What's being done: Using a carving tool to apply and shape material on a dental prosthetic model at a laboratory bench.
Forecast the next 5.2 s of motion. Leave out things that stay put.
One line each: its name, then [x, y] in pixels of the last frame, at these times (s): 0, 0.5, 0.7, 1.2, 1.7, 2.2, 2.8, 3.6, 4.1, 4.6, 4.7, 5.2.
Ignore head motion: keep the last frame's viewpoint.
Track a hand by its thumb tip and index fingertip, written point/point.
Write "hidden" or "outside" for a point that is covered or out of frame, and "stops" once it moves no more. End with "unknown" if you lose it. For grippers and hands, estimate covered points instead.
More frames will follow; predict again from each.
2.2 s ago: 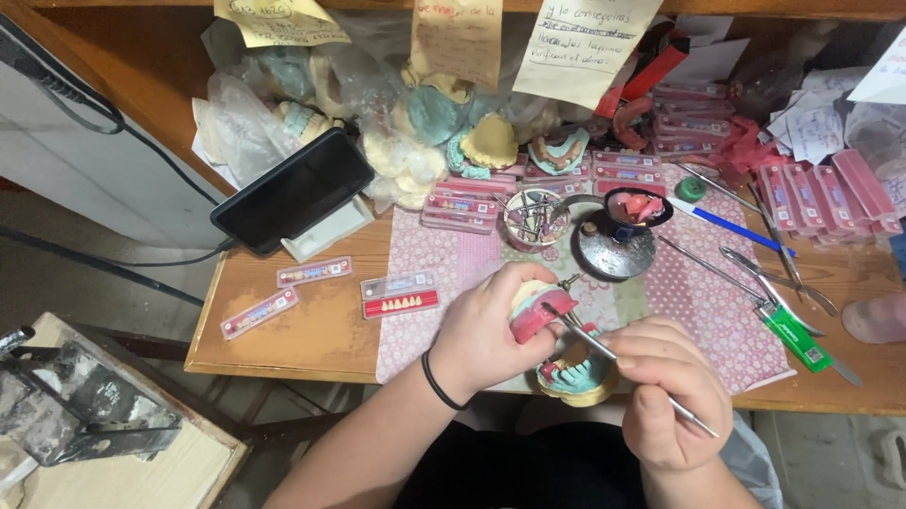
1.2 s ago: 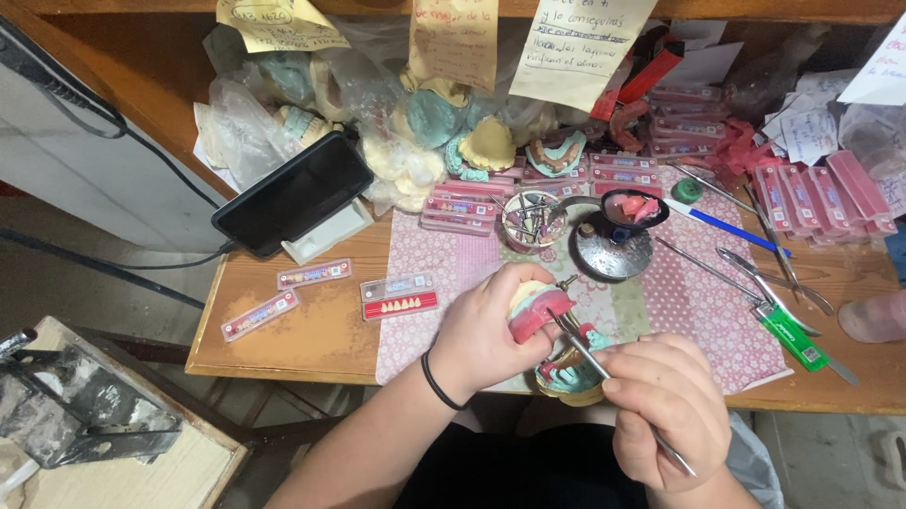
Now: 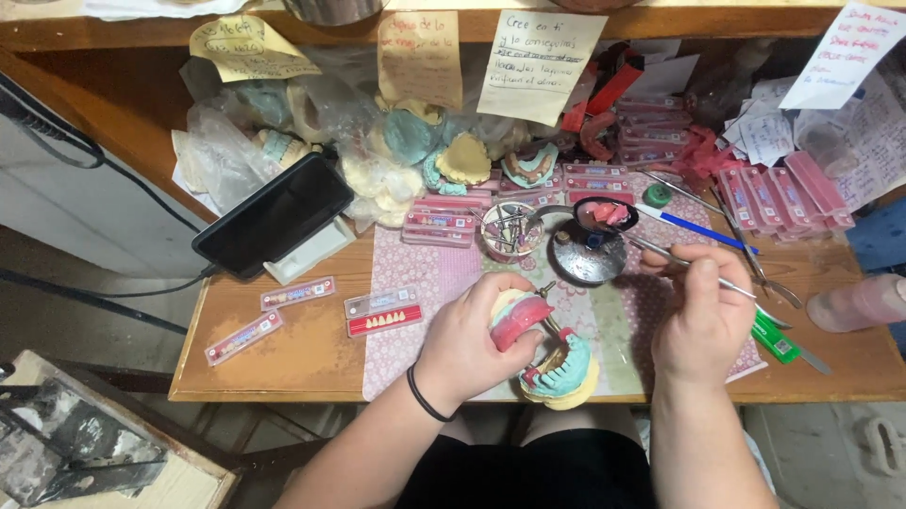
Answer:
metal wax carving tool: [687, 264] [689, 268] [663, 324] [610, 370] [616, 378] [617, 389] [653, 380] [680, 268] [614, 374] [601, 402] [599, 407] [612, 397]
right hand: [704, 258]/[682, 257] [705, 262]/[685, 260] [685, 322]/[654, 318] [627, 390]/[603, 367] [630, 397]/[607, 377] [625, 410]/[606, 385] [654, 389]/[631, 372] [699, 264]/[678, 256] [633, 395]/[609, 373] [609, 430]/[589, 401] [604, 434]/[587, 408] [620, 421]/[599, 395]

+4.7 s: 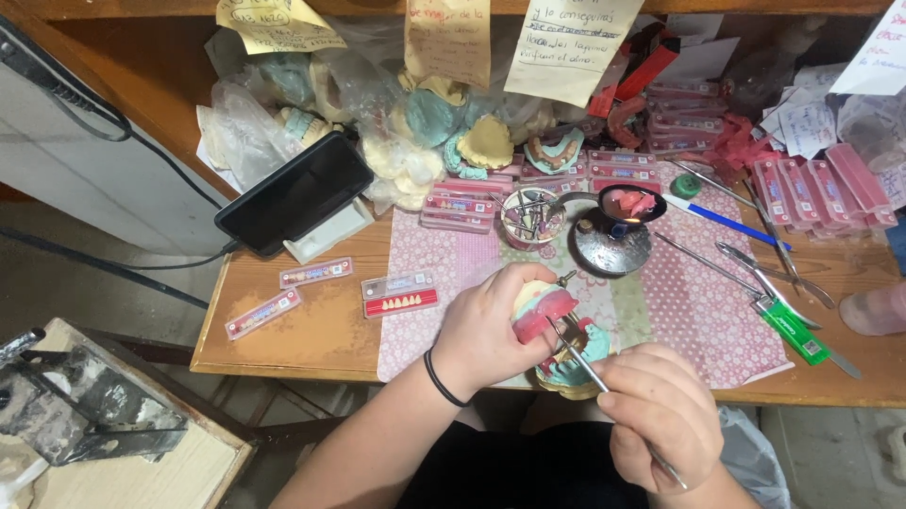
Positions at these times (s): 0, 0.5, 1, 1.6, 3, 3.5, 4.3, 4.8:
metal wax carving tool: [617, 402] [632, 391] [630, 386] [726, 251] [631, 373] [629, 371] stops
right hand: [621, 429]/[604, 402] [639, 416]/[618, 389] [639, 409]/[619, 382] [746, 240]/[712, 240] [648, 397]/[623, 372] [641, 393]/[617, 369] [640, 380]/[617, 359] [639, 389]/[616, 367]

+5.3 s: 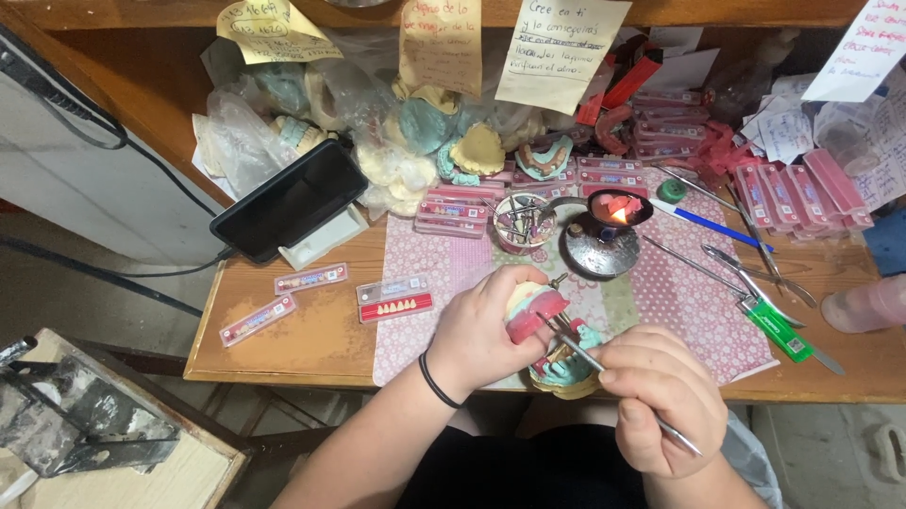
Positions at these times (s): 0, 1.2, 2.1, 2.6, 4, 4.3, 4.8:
dental model on hinged articulator: [552, 336] [553, 336] [556, 340] [557, 339] [534, 341] stops
metal wax carving tool: [619, 383] [629, 392] [724, 267] [742, 254] [743, 277] [696, 312] [678, 309]
left hand: [544, 333]/[537, 280] [549, 330]/[538, 281] [553, 330]/[540, 280] [550, 327]/[541, 278] [521, 323]/[526, 281] stops
right hand: [628, 406]/[607, 381] [638, 412]/[617, 389] [743, 266]/[726, 260] [760, 253]/[745, 249] [807, 291]/[771, 282] [719, 320]/[710, 313] [699, 321]/[691, 308]

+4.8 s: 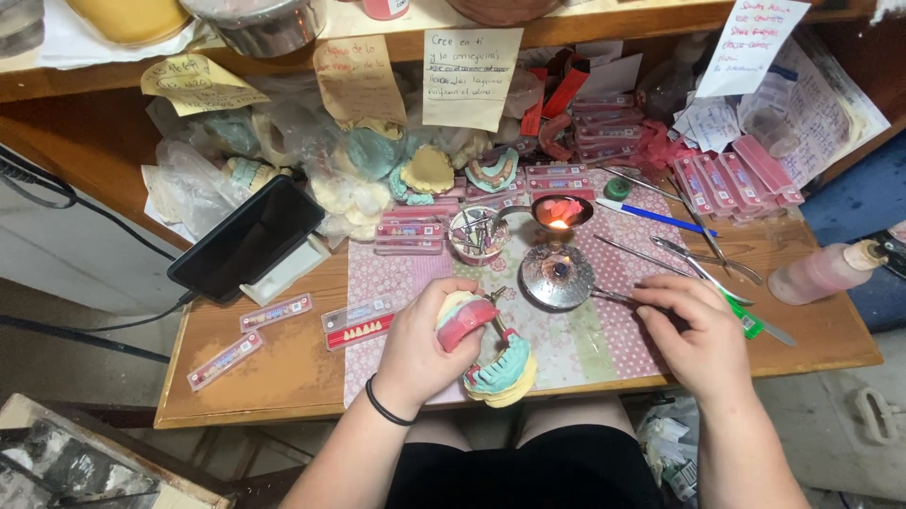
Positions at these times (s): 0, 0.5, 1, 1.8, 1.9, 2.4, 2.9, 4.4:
dental model on hinged articulator: [486, 346] [486, 347] [486, 347] [485, 345] [485, 345] [485, 346] [485, 346] [451, 352]
left hand: [472, 336]/[472, 291] [474, 334]/[472, 291] [473, 338]/[472, 293] [474, 336]/[472, 292] [474, 335]/[471, 291] [474, 335]/[471, 291] [473, 336]/[472, 291] [435, 335]/[422, 297]
right hand: [643, 309]/[635, 298] [723, 280]/[704, 280] [743, 291]/[697, 319] [772, 308]/[693, 325] [769, 307]/[693, 323] [767, 306]/[692, 322] [763, 305]/[688, 321] [711, 324]/[658, 324]

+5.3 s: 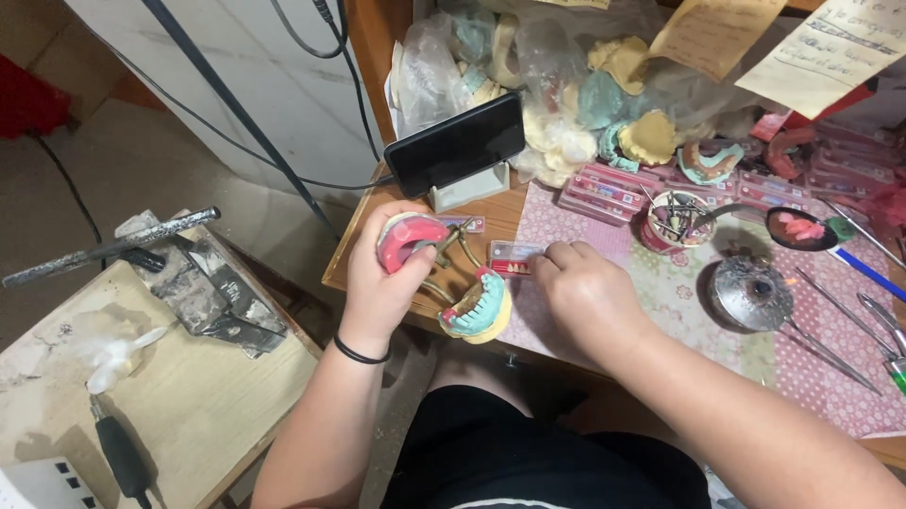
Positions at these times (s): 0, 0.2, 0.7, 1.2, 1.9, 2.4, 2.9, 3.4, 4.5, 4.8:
dental model on hinged articulator: [446, 276] [446, 274] [446, 278] [452, 278] [646, 315] [655, 320] [655, 335] [658, 343] [660, 350] [659, 350]
small artificial tooth: hidden hidden hidden hidden [705, 321] [716, 322] [687, 341] [687, 349] [684, 356] [685, 357]
left hand: [435, 252]/[420, 211] [433, 247]/[420, 208] [432, 251]/[419, 212] [440, 252]/[425, 211] [648, 290]/[656, 241] [653, 309]/[671, 266] [661, 333]/[679, 288] [670, 335]/[692, 296] [675, 351]/[693, 300] [674, 346]/[693, 303]
right hand: [545, 277]/[544, 273] [543, 270]/[541, 275] [530, 278]/[531, 279] [535, 266]/[533, 256] [709, 332]/[714, 321] [718, 336]/[727, 326] [685, 352]/[697, 346] [685, 359]/[694, 352] [687, 369]/[706, 366] [690, 370]/[693, 360]

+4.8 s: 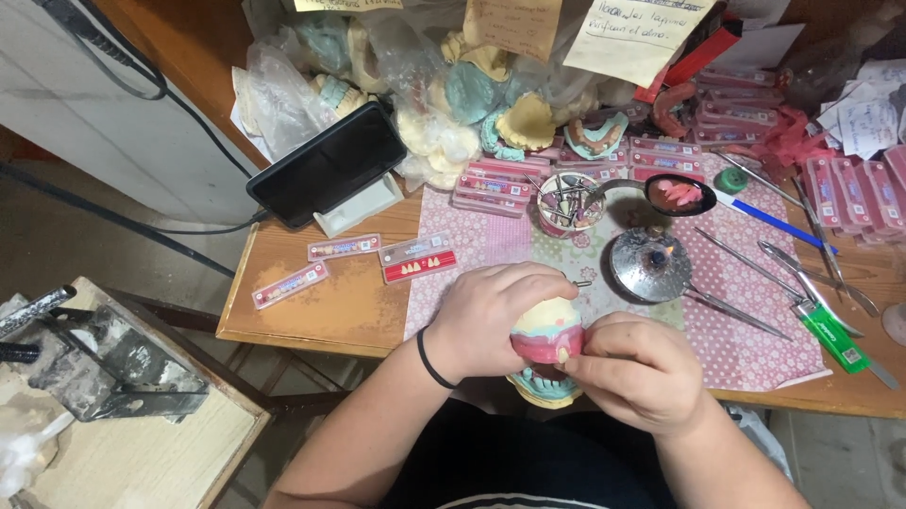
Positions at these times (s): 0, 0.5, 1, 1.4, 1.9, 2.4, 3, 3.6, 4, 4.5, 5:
dental model on hinged articulator: [546, 349] [547, 348] [548, 349] [550, 340] [553, 329] [555, 340] stops
small artificial tooth: [562, 356] [562, 353] [563, 352] [569, 335] [567, 315] [568, 339] [566, 338] [567, 341] [567, 337] [573, 337] hidden
left hand: [561, 342]/[571, 295] [559, 342]/[574, 294] [559, 341]/[574, 293] [560, 337]/[568, 279] [557, 344]/[573, 266] [553, 337]/[570, 291] [548, 334]/[570, 291] [546, 334]/[567, 290] [570, 395]/[571, 292] [594, 416]/[579, 295] [591, 404]/[575, 301]
right hand: [569, 370]/[569, 359] [565, 370]/[565, 359] [564, 369]/[566, 358] [601, 360]/[633, 340] [556, 399]/[598, 287] [556, 392]/[595, 301] [557, 390]/[578, 349] [558, 395]/[592, 339] [595, 382]/[603, 341] [581, 357]/[567, 350] [580, 361]/[569, 346]

